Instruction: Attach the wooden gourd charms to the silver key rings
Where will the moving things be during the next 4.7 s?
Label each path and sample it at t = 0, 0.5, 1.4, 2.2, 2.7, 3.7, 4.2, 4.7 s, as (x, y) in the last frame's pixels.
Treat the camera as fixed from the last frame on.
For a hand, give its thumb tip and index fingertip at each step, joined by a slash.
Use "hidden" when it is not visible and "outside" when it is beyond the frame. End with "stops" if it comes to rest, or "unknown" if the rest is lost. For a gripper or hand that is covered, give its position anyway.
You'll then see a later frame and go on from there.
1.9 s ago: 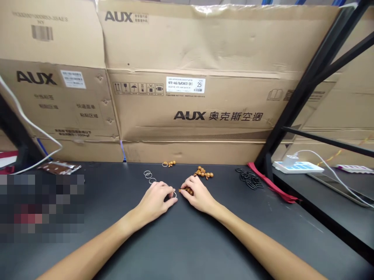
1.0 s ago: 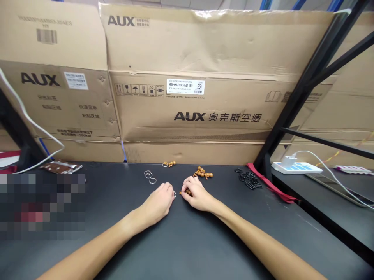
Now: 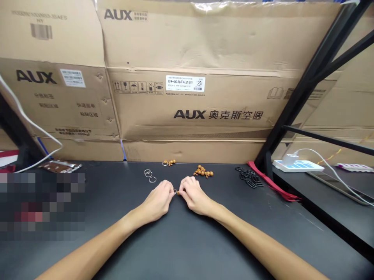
silver key ring: (175, 192) (175, 191) (175, 193) (175, 195) (175, 195) (174, 194) (173, 192) (174, 167)
wooden gourd charm: (179, 192) (177, 191) (177, 193) (185, 195) (184, 193) (185, 192) (187, 192) (179, 165)
left hand: (173, 192)/(173, 197) (173, 190)/(173, 196) (172, 191)/(173, 197) (178, 200)/(172, 200) (175, 196)/(174, 200) (175, 197)/(174, 197) (173, 193)/(173, 194) (175, 197)/(175, 187)
right hand: (181, 191)/(181, 194) (180, 190)/(181, 194) (178, 193)/(181, 196) (179, 195)/(183, 197) (180, 193)/(181, 195) (181, 192)/(181, 195) (181, 190)/(182, 188) (180, 192)/(179, 184)

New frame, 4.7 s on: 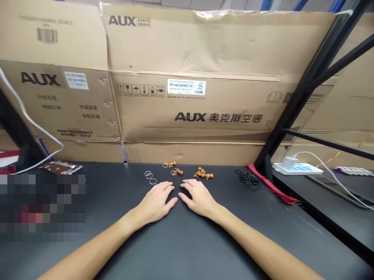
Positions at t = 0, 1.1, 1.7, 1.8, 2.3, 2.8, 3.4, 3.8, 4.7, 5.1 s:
silver key ring: (153, 181) (153, 181) (153, 181) (153, 181) (152, 181) (162, 187) (175, 195) stops
wooden gourd charm: (200, 174) (200, 174) (200, 174) (200, 174) (195, 179) (191, 183) (182, 188) (186, 192) (183, 191) (182, 192)
left hand: (176, 199)/(176, 189) (175, 198)/(174, 186) (175, 198)/(174, 186) (175, 198)/(174, 186) (174, 197)/(174, 187) (175, 198)/(179, 191) (173, 196)/(177, 196) (174, 195)/(174, 198) stops

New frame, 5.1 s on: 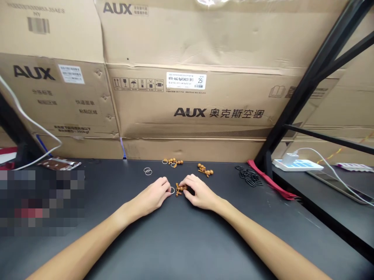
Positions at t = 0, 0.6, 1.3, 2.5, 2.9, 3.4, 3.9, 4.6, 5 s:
right hand: (187, 190)/(181, 189) (184, 194)/(180, 192) (184, 191)/(182, 190) (184, 189)/(177, 189) (185, 187)/(179, 186) (180, 194)/(177, 191) (179, 192)/(177, 191) stops

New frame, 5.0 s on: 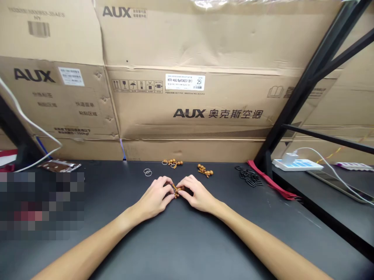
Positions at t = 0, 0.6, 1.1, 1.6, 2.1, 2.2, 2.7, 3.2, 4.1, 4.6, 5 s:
silver key ring: (174, 191) (174, 190) (171, 168) stops
wooden gourd charm: (179, 191) (179, 187) (177, 167) stops
silver key ring: (148, 173) (148, 173) (148, 173) (148, 173) (150, 174) (154, 176) (166, 183) (171, 190) (178, 186) (176, 190) (175, 191)
left hand: (174, 194)/(173, 197) (174, 196)/(171, 198) (174, 195)/(172, 183) (174, 195)/(172, 183) (173, 195)/(171, 182) (173, 196)/(171, 183) (173, 195)/(170, 179) (167, 192)/(176, 183) (173, 194)/(179, 187) (172, 193)/(175, 186) (174, 194)/(179, 193)
right hand: (180, 191)/(178, 190) (180, 191)/(183, 196) (179, 194)/(177, 182) (179, 194)/(177, 182) unknown

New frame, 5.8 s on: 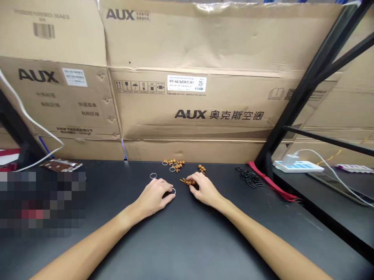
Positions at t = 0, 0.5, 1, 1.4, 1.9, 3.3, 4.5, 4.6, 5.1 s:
wooden gourd charm: (189, 182) (185, 186) (187, 189) (183, 186) (183, 189) (181, 198) (177, 193) (179, 193) (180, 192)
left hand: (175, 195)/(173, 194) (174, 192)/(170, 197) (172, 187)/(172, 193) (173, 187)/(173, 194) (174, 187)/(174, 195) (177, 190)/(177, 198) (174, 186)/(174, 192) (174, 186)/(174, 193) (174, 193)/(171, 196)
right hand: (192, 186)/(187, 182) (187, 189)/(182, 186) (186, 191)/(185, 191) (183, 188)/(183, 188) (180, 189)/(182, 191) (179, 188)/(181, 195) (176, 197)/(181, 190) (178, 196)/(183, 192) (180, 195)/(180, 193)

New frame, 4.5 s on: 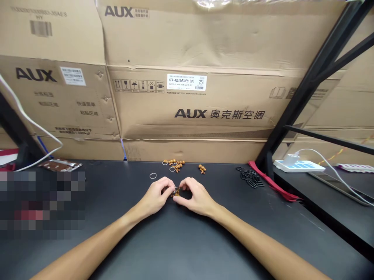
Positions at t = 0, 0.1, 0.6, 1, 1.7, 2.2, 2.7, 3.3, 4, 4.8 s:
silver key ring: (175, 191) (175, 191) (173, 193) (174, 191) (174, 190) (175, 191) (175, 191) (175, 192) (169, 170) (169, 170)
wooden gourd charm: (177, 194) (179, 194) (180, 192) (181, 190) (182, 188) (182, 187) (182, 188) (180, 185) (176, 170) (176, 170)
left hand: (174, 186)/(174, 193) (174, 187)/(173, 193) (174, 193)/(171, 197) (174, 194)/(172, 196) (172, 193)/(173, 197) (173, 194)/(174, 198) (173, 193)/(174, 198) (173, 194)/(174, 196) (175, 197)/(175, 184) (174, 196)/(174, 184)
right hand: (176, 198)/(181, 191) (178, 197)/(183, 192) (180, 196)/(180, 194) (182, 191)/(183, 189) (182, 190)/(182, 189) (183, 189)/(183, 187) (183, 189)/(184, 188) (185, 186)/(183, 181) (179, 196)/(176, 182) unknown

